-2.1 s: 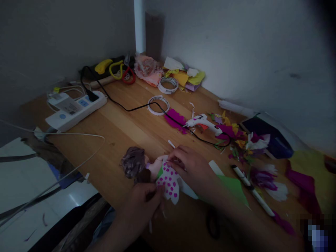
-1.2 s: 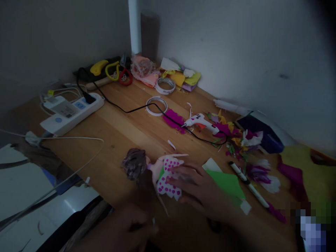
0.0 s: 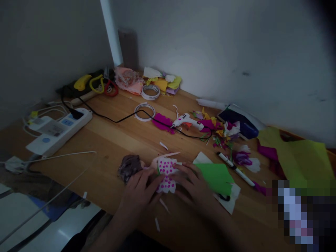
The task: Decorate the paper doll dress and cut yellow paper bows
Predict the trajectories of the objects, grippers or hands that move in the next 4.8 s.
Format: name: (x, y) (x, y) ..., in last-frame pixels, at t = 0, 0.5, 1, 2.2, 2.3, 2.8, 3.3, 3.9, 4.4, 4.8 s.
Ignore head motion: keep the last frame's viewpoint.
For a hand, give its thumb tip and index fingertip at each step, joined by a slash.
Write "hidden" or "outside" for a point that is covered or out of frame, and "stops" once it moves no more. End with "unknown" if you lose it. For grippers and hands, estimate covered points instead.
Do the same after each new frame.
left hand: (159, 186)/(163, 177) (153, 185)/(158, 173) (156, 181)/(161, 177) (157, 177)/(162, 175) (158, 178)/(162, 175) (160, 181)/(163, 177) stops
right hand: (177, 186)/(171, 178) (173, 182)/(165, 180) (173, 181)/(168, 177) (173, 178)/(170, 174) (174, 177)/(170, 177) (173, 179)/(166, 179) (168, 183)/(167, 175) (167, 197)/(161, 165) (176, 184)/(170, 162) (178, 182)/(170, 172)

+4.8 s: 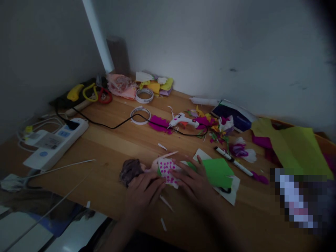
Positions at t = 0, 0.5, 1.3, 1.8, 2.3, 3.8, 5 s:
left hand: (161, 183)/(164, 181) (162, 183)/(165, 180) (162, 184)/(165, 180) (162, 184)/(164, 182) (161, 183)/(164, 180) (163, 177)/(166, 170) (157, 177)/(163, 173)
right hand: (179, 181)/(170, 171) (183, 171)/(183, 167) (184, 182)/(174, 175) (182, 182)/(172, 172) (175, 189)/(171, 178) (175, 173)/(168, 174) (177, 174)/(171, 174)

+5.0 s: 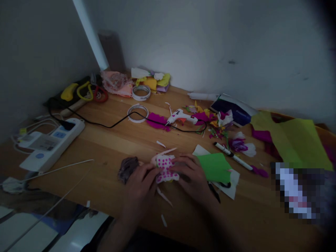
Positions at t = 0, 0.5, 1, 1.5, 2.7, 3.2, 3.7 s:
doll in a green and white paper dress: (177, 167) (177, 167) (177, 167) (180, 171) (263, 189) (218, 206) hidden
white paper bow with pink polka dots: (166, 169) (166, 169) (167, 173) (167, 174) hidden (231, 191) hidden
left hand: (156, 175)/(162, 171) (159, 183)/(160, 173) (167, 190)/(164, 170) (143, 189)/(140, 164) (212, 172)/(216, 134) unknown
right hand: (176, 171)/(170, 171) (174, 181)/(170, 170) (177, 175)/(168, 168) (193, 172)/(185, 154) (239, 184)/(274, 161) (229, 195)/(238, 178) unknown

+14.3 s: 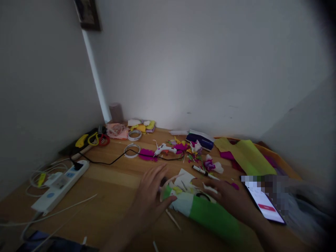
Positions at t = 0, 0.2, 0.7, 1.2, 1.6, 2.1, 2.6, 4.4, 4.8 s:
left hand: (173, 195)/(169, 169) (183, 197)/(180, 170) (186, 203)/(185, 174) (188, 211)/(189, 185) (203, 242)/(199, 194) outside/(203, 225) (182, 230)/(181, 187) unknown
right hand: (203, 189)/(200, 187) (189, 190)/(186, 185) (188, 189)/(184, 197) (197, 188)/(188, 188) (181, 209)/(179, 201) (196, 208)/(192, 213) (178, 234)/(173, 235) (190, 220)/(191, 217) (184, 223)/(184, 225)

